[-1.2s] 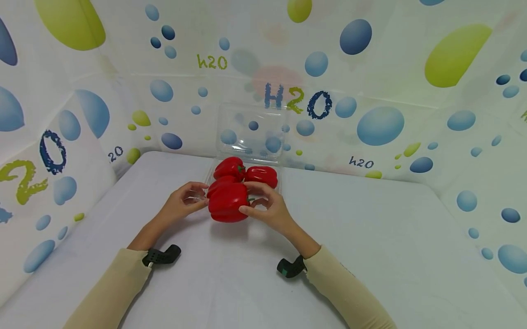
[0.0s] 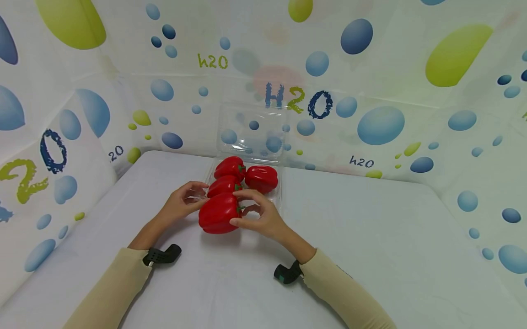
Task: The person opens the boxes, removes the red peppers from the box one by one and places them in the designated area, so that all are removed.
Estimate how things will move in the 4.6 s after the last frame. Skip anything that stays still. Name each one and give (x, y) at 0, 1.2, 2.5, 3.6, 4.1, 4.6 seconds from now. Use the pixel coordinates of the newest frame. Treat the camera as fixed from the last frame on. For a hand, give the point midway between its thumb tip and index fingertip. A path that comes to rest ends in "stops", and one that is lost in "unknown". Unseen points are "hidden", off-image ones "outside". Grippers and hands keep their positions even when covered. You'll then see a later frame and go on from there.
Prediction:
red bell pepper: (220, 214) (215, 226) stops
right hand: (227, 206) (220, 218) (219, 222) (220, 220) (223, 214) (230, 206)

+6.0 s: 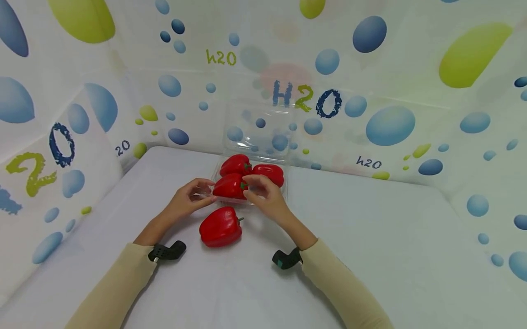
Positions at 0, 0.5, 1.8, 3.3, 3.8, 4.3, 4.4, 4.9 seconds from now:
right hand: (238, 186) (235, 180) (230, 184) (233, 181) (236, 180) (235, 178) stops

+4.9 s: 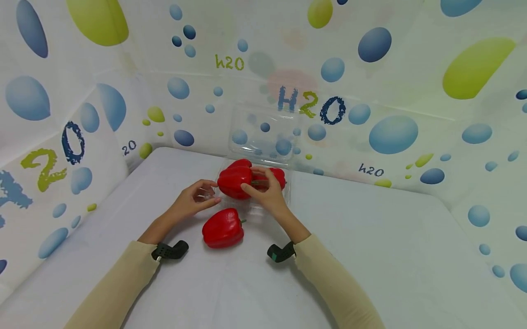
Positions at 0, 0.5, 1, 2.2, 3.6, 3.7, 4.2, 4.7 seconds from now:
red bell pepper: (236, 183) (237, 183) (241, 185) (247, 194) (264, 211) (265, 213) (266, 220) (263, 225)
right hand: (242, 178) (242, 178) (248, 180) (257, 188) (273, 205) (274, 206) (274, 213) (271, 218)

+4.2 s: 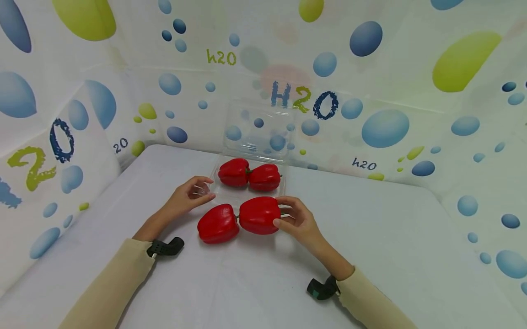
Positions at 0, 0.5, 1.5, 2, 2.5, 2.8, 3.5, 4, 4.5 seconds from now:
red bell pepper: (260, 216) (258, 220) (251, 229) stops
right hand: (269, 208) (265, 214) (257, 222) (262, 218) (267, 213) (270, 208) (274, 197) (276, 191) (274, 183)

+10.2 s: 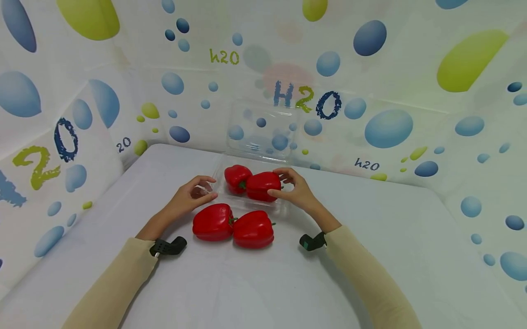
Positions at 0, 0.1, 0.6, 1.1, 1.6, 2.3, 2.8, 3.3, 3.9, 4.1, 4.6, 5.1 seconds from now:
red bell pepper: (263, 186) (264, 186) (263, 186) (263, 185) (263, 185) (262, 185) (258, 185) (255, 188) (251, 193) (250, 194) (247, 198) (243, 202)
right hand: (266, 181) (266, 181) (266, 180) (266, 178) (267, 178) (267, 178) (264, 179) (262, 181) (258, 186) (257, 188) (254, 191) (249, 195)

